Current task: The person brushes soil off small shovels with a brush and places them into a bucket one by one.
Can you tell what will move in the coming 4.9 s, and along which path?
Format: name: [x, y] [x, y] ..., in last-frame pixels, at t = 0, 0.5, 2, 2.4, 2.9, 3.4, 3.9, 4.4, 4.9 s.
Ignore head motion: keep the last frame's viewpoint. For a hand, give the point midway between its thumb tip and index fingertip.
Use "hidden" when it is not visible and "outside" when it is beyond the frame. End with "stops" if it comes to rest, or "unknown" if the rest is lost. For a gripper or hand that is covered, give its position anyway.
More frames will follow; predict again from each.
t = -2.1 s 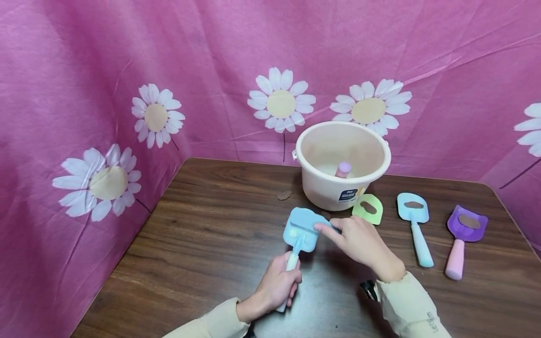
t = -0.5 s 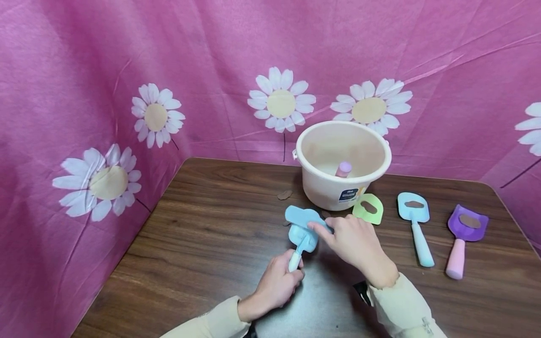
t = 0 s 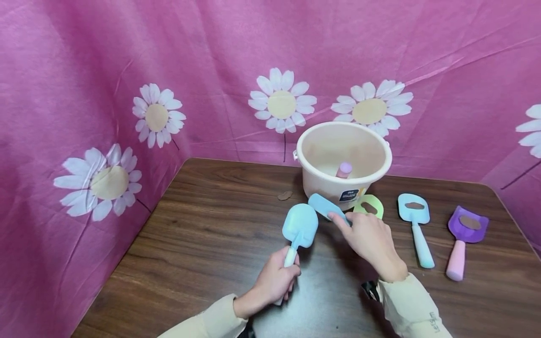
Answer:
blue brush: [330, 209] [310, 234] [303, 236] [318, 217] [304, 229] [305, 226] [330, 214] [316, 228] [320, 227]
right hand: [348, 226] [336, 245] [325, 248] [337, 232] [326, 243] [325, 241] [347, 229] [342, 239] [344, 241]

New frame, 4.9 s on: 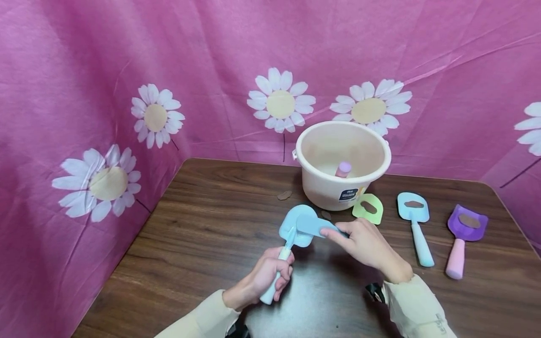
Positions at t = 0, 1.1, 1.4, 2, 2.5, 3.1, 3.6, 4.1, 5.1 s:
light blue shovel with pale handle: [288, 245] [293, 249] [294, 252] [285, 242] [280, 224] [283, 194] [295, 167] [305, 162] [308, 158]
blue brush: [320, 226] [307, 229] [318, 217] [330, 216] [328, 221] [326, 225] [323, 226] stops
left hand: [294, 277] [298, 279] [297, 284] [291, 272] [287, 246] [282, 209] [290, 178] [300, 166] [310, 148]
right hand: [343, 240] [329, 243] [339, 234] [349, 233] [349, 238] [347, 240] [343, 241] stops

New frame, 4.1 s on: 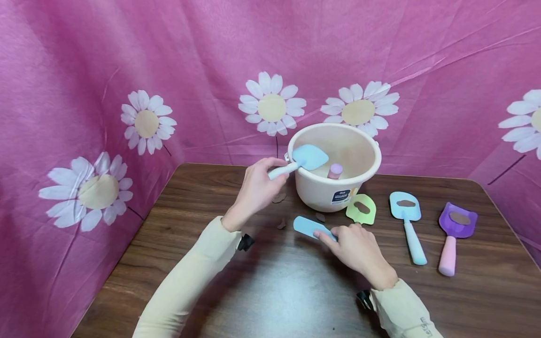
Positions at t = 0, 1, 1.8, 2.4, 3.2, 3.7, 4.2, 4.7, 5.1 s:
blue brush: [314, 229] [314, 230] [315, 232] [334, 236] [394, 220] [393, 220] stops
green shovel with wooden handle: [359, 220] [359, 220] [359, 220] [359, 220] [359, 220] [359, 220] [363, 225] [363, 225] [371, 231]
left hand: [292, 168] [301, 150] [291, 158] [282, 188] [334, 236] [357, 242] [368, 246] [370, 245] [373, 249]
right hand: [334, 243] [333, 244] [335, 246] [357, 249] [417, 242] stops

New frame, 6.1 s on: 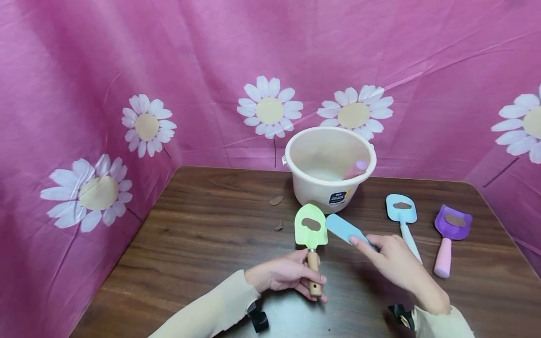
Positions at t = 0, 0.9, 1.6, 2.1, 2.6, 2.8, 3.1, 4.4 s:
blue brush: [348, 231] [310, 243] [313, 237] [319, 229] [327, 222] [332, 215] [316, 239] [350, 212]
green shovel with wooden handle: [312, 249] [304, 253] [304, 252] [304, 252] [306, 258] [305, 259] [304, 256] [306, 261]
left hand: [331, 279] [324, 270] [318, 277] [317, 277] [318, 284] [317, 283] [317, 281] [316, 286]
right hand: [370, 251] [332, 258] [335, 252] [342, 246] [350, 240] [355, 235] [343, 251] [372, 234]

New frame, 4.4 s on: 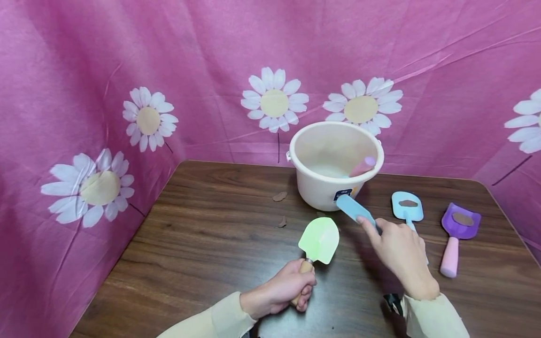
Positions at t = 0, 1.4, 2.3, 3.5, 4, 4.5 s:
blue brush: [357, 210] [326, 231] [331, 222] [322, 232] [329, 221] [314, 246]
right hand: [379, 233] [350, 247] [354, 240] [342, 248] [350, 240] [338, 259]

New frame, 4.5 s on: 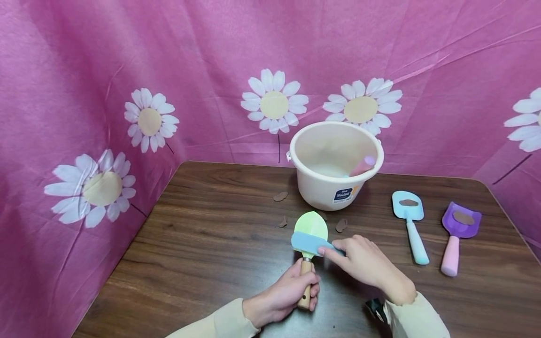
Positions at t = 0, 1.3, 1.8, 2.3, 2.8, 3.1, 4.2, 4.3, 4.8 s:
blue brush: [314, 245] [334, 220] [313, 243] [327, 222] [320, 239] [333, 222] [331, 220] [324, 226] [311, 243]
left hand: [324, 281] [325, 276] [326, 279] [326, 283] [320, 277] [320, 282] [315, 269] stops
right hand: [339, 258] [356, 238] [336, 256] [349, 242] [343, 253] [355, 239] [354, 240] [348, 245] [333, 259]

